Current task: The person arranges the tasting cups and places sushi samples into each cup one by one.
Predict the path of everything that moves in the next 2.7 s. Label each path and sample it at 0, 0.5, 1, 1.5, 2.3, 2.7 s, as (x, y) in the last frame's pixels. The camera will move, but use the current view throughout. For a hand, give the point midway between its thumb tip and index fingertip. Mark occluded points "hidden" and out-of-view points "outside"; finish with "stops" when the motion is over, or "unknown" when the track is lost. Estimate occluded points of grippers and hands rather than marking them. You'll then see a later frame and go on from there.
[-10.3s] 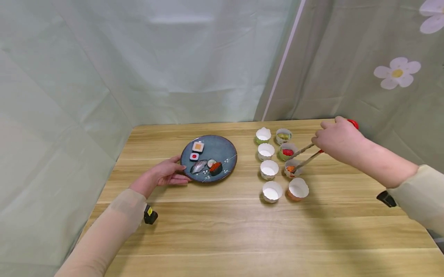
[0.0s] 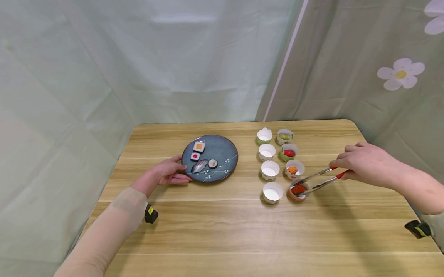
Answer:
metal tongs with red handles: (334, 172) (335, 168) (333, 161) (329, 156) (313, 148) (304, 145)
right hand: (331, 176) (333, 171) (330, 165) (325, 160) (309, 150) (300, 148)

